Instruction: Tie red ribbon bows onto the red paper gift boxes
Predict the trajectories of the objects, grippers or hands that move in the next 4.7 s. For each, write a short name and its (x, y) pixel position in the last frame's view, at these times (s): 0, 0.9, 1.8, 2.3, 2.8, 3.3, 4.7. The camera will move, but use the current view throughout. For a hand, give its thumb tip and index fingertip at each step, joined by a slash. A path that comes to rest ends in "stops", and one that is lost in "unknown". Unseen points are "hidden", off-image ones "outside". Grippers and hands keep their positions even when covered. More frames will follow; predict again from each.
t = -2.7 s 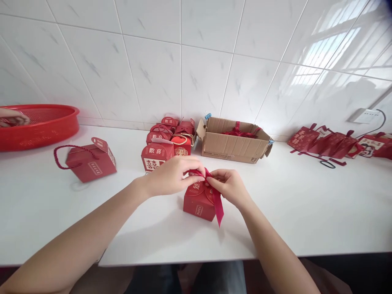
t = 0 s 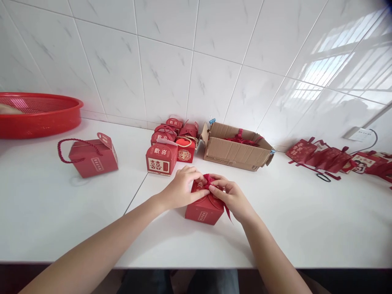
red satin ribbon: (209, 182) (210, 193) (205, 194) (201, 198) (203, 197) (205, 198) (208, 198)
left hand: (208, 190)/(204, 187) (202, 191)/(205, 192) (201, 188)/(203, 191) (197, 189)/(197, 194) (194, 187)/(194, 192) (196, 186)/(194, 189) (207, 191)/(194, 197)
right hand: (209, 186)/(205, 190) (226, 188)/(225, 186) (212, 189)/(209, 189) (223, 198)/(204, 202) (223, 198)/(205, 208) (220, 196)/(207, 215) (219, 193)/(205, 210)

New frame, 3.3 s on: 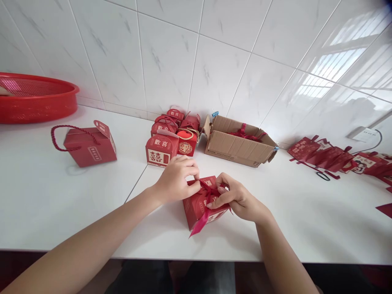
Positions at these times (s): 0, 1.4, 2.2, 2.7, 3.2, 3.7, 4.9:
left hand: (197, 180)/(195, 184) (209, 186)/(195, 191) (204, 189)/(189, 188) (204, 187)/(194, 187) (207, 185)/(196, 183) (211, 191)/(195, 184) (210, 201)/(197, 188)
right hand: (222, 191)/(208, 210) (221, 188)/(206, 205) (220, 192)/(209, 183) (214, 196)/(204, 199) (215, 198)/(204, 199) (223, 191)/(217, 186) (212, 198)/(204, 197)

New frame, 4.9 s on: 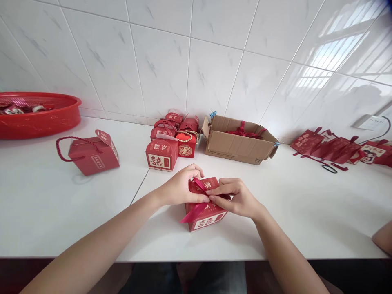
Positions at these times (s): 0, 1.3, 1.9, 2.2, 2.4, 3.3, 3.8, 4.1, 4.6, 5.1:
red satin ribbon: (205, 194) (214, 196) (214, 197) (213, 196) (211, 195) (207, 195) (210, 194) (217, 192) stops
left hand: (210, 201)/(197, 189) (216, 199)/(192, 195) (215, 194)/(192, 193) (206, 170)/(198, 189) (209, 175)/(202, 192) (207, 182)/(195, 189) (208, 182)/(207, 180) (218, 193)/(214, 193) (216, 195)/(214, 195) (215, 195)/(212, 196)
right hand: (213, 198)/(204, 198) (221, 175)/(224, 179) (221, 173)/(224, 178) (223, 171)/(226, 176) (222, 174)/(223, 179) (211, 194)/(211, 198) (223, 178)/(218, 175) (224, 178)/(220, 173) (224, 177)/(229, 178) (225, 170)/(222, 166)

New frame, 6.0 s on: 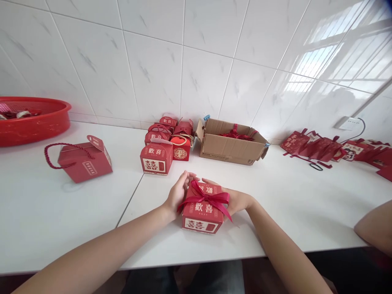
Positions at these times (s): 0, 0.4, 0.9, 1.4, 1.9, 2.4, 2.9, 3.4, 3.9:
red paper gift box with gold characters: (204, 208) (213, 236) (315, 156) stops
red satin ribbon: (206, 198) (215, 227) (299, 155) hidden hidden hidden hidden hidden hidden
red paper gift box with gold characters: (156, 158) (156, 158) (156, 158) (156, 158) (156, 158) (156, 158) (156, 158) (179, 160) (178, 159)
left hand: (187, 172)/(193, 177) (200, 174)/(199, 181) (197, 172)/(196, 178) (198, 174)/(196, 179) (203, 180)/(201, 183) (159, 176)/(146, 165) (150, 172)/(137, 155) (168, 174)/(162, 159) (107, 155)/(44, 131)
right hand: (225, 231)/(202, 180) (231, 274)/(211, 193) (274, 206)/(293, 201) (273, 205)/(287, 202) (246, 202)/(251, 190) (206, 174)/(215, 165) (207, 173)/(215, 165) (215, 167)/(216, 163) (216, 168)/(218, 164)

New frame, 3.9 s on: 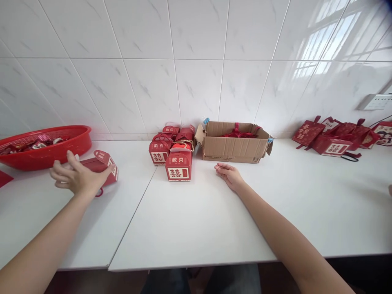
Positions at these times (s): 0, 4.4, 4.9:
red gift box with rope handle: (100, 170) (219, 184) (219, 182)
right hand: (217, 169)/(219, 165) (223, 163)/(225, 165) (222, 165)/(220, 166)

